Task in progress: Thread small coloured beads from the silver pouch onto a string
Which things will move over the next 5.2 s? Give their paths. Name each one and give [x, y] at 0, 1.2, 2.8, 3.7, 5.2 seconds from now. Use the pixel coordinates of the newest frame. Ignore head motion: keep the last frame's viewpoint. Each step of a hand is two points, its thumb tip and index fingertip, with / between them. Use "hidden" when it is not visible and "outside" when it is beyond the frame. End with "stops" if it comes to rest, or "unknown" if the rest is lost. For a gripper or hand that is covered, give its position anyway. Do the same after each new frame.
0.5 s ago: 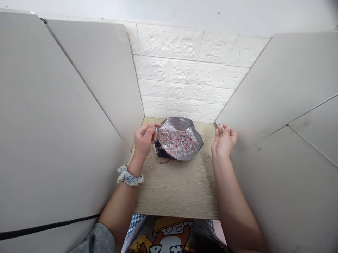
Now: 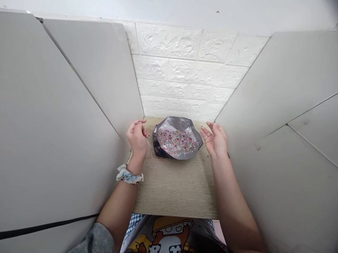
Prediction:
thin string with beads: [147, 135] [174, 138] [168, 138] [171, 138] [174, 139]
left hand: [141, 124]/[145, 122] [175, 136]/[178, 138] [172, 134]/[171, 140] [174, 137]/[171, 142] [176, 138]/[177, 141]
right hand: [214, 123]/[213, 125] [175, 138]/[170, 141] [215, 147]/[221, 116] [178, 145]/[176, 146] [179, 138]/[180, 137]

